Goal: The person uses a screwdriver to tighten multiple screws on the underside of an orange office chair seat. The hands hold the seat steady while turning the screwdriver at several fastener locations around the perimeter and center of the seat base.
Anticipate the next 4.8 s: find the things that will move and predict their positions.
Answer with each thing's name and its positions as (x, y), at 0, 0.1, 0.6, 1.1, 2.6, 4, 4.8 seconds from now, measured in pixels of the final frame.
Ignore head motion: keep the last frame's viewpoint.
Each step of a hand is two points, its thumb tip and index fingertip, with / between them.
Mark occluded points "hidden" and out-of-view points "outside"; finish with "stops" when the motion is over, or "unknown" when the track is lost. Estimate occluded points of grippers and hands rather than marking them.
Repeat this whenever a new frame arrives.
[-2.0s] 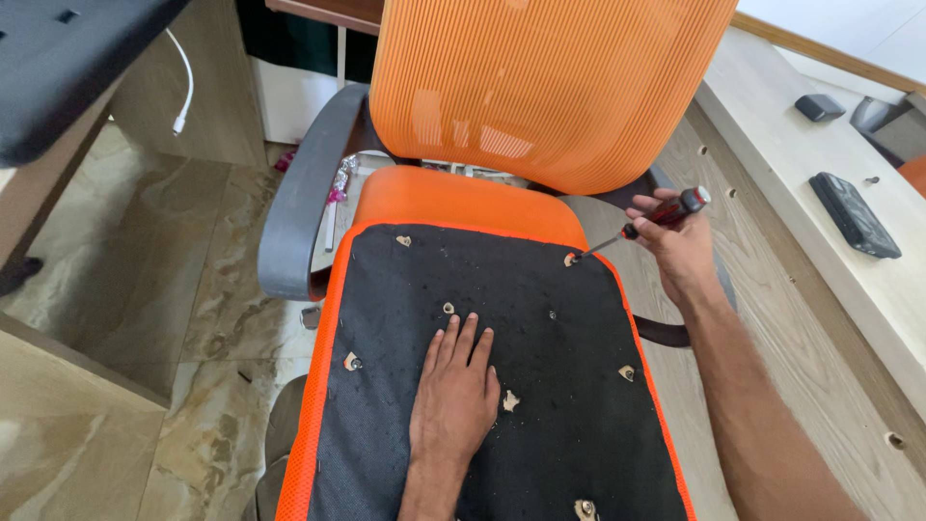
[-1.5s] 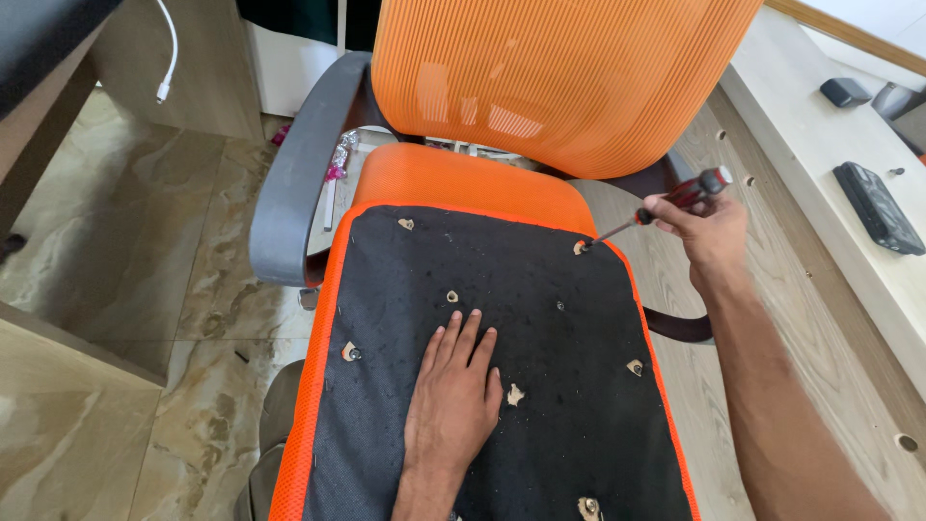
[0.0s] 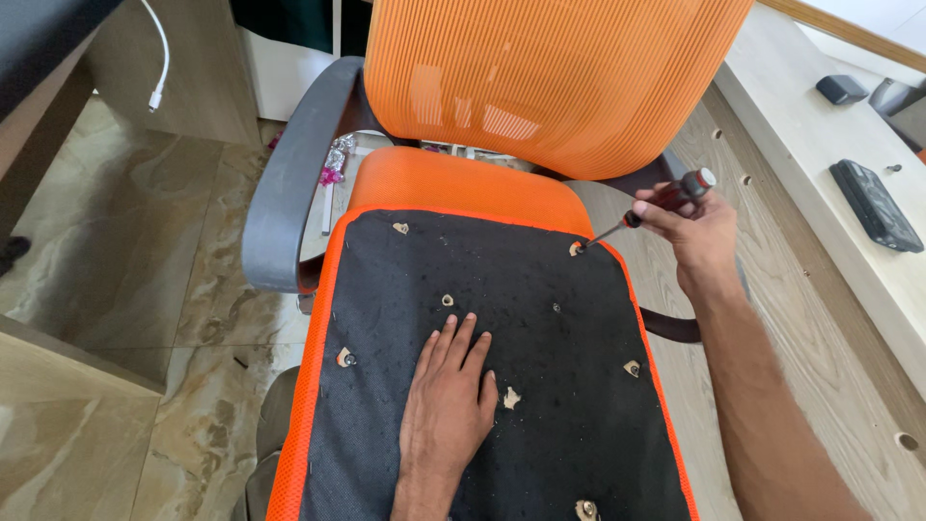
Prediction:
red and black screwdriver: (647, 211) (653, 214) (646, 213) (646, 212) (650, 258) (649, 308) (600, 330)
right hand: (643, 206)/(661, 185) (645, 206)/(667, 186) (642, 208)/(664, 181) (643, 209)/(665, 186) (646, 260)/(653, 240) (670, 296)/(678, 291) (626, 311)/(635, 289)

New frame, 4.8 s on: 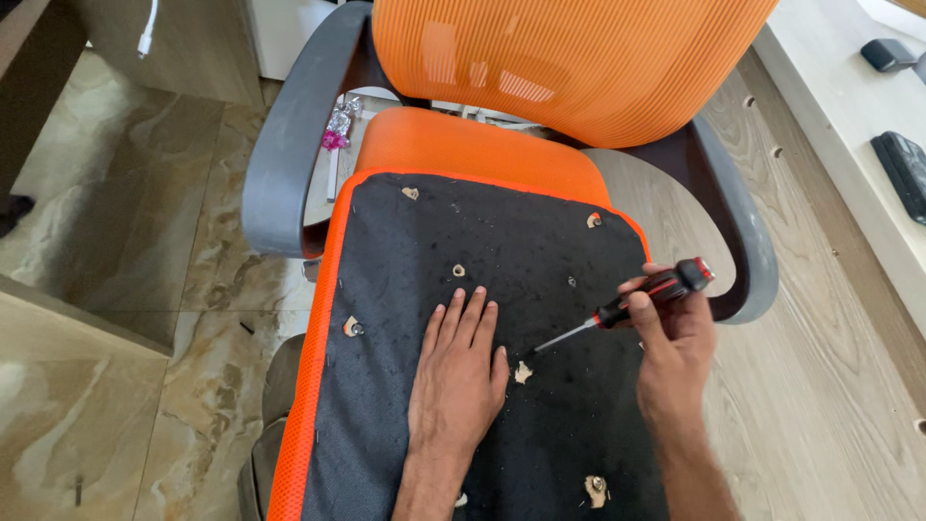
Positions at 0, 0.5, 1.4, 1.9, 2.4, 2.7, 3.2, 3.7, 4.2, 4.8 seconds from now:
red and black screwdriver: (619, 310) (625, 318) (666, 314) (670, 316) (670, 317) (671, 321) (680, 312) (688, 340) (692, 390) (695, 367)
left hand: (502, 350)/(489, 303) (505, 356)/(494, 313) (359, 307)/(278, 298) (351, 295)/(300, 273) (351, 293)/(307, 273) (349, 293)/(305, 273) (346, 280)/(307, 274) (342, 293)/(295, 287) (341, 261)/(236, 254) (309, 238)/(218, 231)
right hand: (649, 291)/(660, 268) (592, 295)/(598, 287) (629, 306)/(653, 301) (637, 305)/(653, 332) (636, 306)/(648, 333) (636, 309)/(655, 341) (642, 308)/(674, 346) (647, 328)/(677, 368) (656, 329)/(666, 368) (694, 340)/(721, 323)

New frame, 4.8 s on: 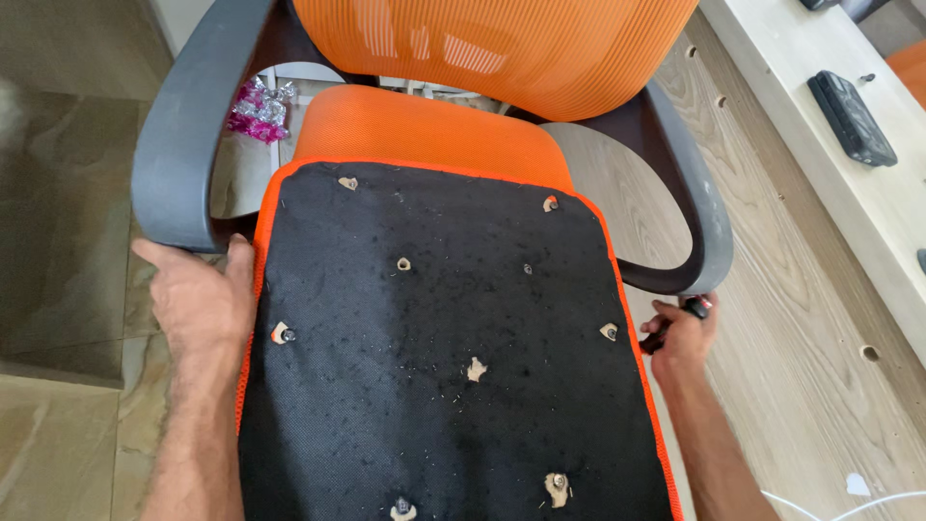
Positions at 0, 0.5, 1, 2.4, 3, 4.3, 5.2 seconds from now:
red and black screwdriver: (661, 334) (673, 368) (703, 405) (663, 135) (647, 145) (642, 151) (637, 146)
black seat cushion with orange trim: (453, 362) (453, 362) (418, 296) (381, 289) stops
orange mesh office chair: (457, 81) (483, 90) (533, 81) (549, 70) stops
left hand: (242, 243)/(134, 245) (251, 234)/(167, 235) (409, 263)/(346, 199) (590, 293)/(562, 233) (596, 274)/(563, 214) stops
right hand: (660, 308)/(684, 288) (670, 338)/(684, 329) (684, 388)/(687, 387) (685, 112)/(713, 85) (653, 137)/(678, 116) (650, 142)/(673, 115) (638, 134)/(668, 106)

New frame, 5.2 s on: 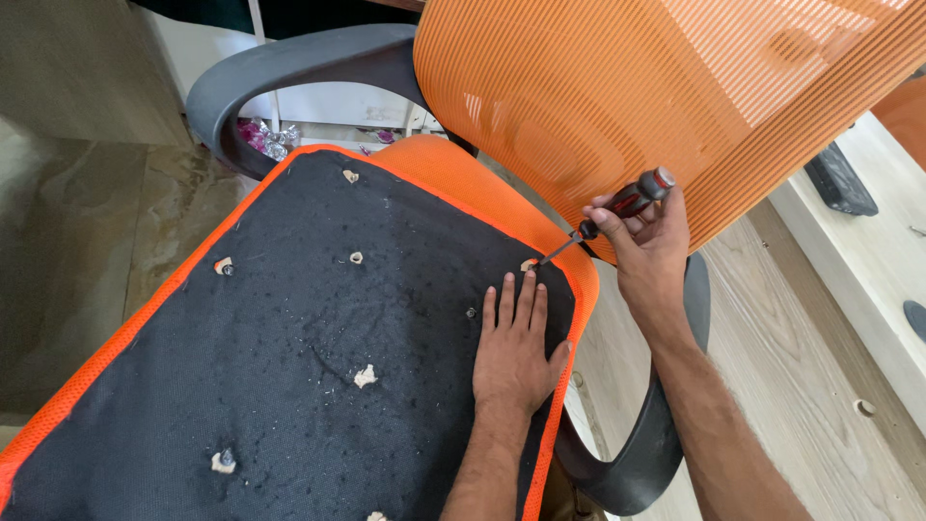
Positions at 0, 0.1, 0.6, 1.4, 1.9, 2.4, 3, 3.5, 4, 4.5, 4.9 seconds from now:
right hand: (599, 212)/(625, 188) (594, 217)/(618, 188) (595, 228)/(625, 194) (587, 232)/(613, 203) (593, 235)/(610, 198) (587, 235)/(602, 202) (583, 229)/(603, 195) (592, 232)/(610, 194) (592, 235)/(606, 205) stops

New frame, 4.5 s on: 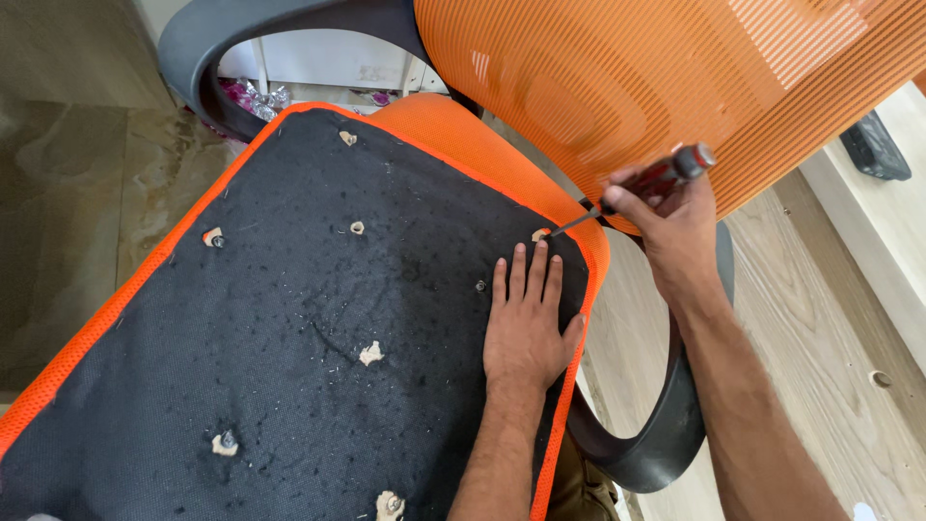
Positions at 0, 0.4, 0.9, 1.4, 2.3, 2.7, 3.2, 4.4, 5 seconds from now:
red and black screwdriver: (625, 195) (626, 195) (621, 195) (624, 192) (616, 187) (621, 192) (595, 185) (586, 187) (614, 188)
right hand: (613, 198)/(639, 167) (617, 200)/(632, 169) (616, 201)/(633, 164) (622, 192)/(642, 160) (607, 180)/(622, 164) (631, 152)/(622, 156) (599, 110)/(604, 156) (570, 142)/(595, 173) (614, 130)/(632, 169)

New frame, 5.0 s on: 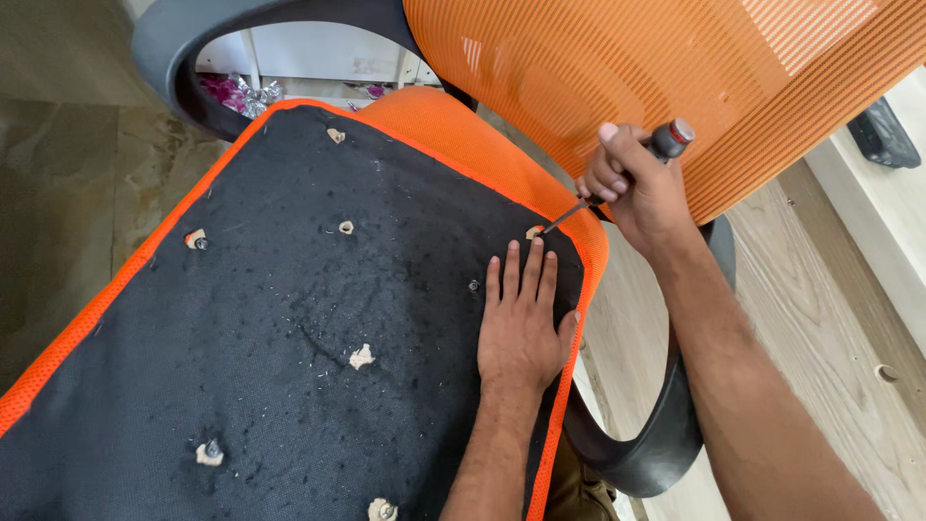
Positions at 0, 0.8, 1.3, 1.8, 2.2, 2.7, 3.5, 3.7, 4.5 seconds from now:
left hand: (576, 312)/(547, 250) (573, 307)/(545, 251) (576, 311)/(547, 252) (575, 310)/(547, 250) (576, 312)/(548, 251) (587, 332)/(545, 252) stops
right hand: (609, 127)/(627, 166) (648, 115)/(642, 158) (631, 129)/(641, 174) (629, 125)/(638, 169) (615, 148)/(608, 147) (611, 125)/(632, 183) (610, 113)/(624, 166) (602, 112)/(614, 163) (615, 152)/(646, 182)

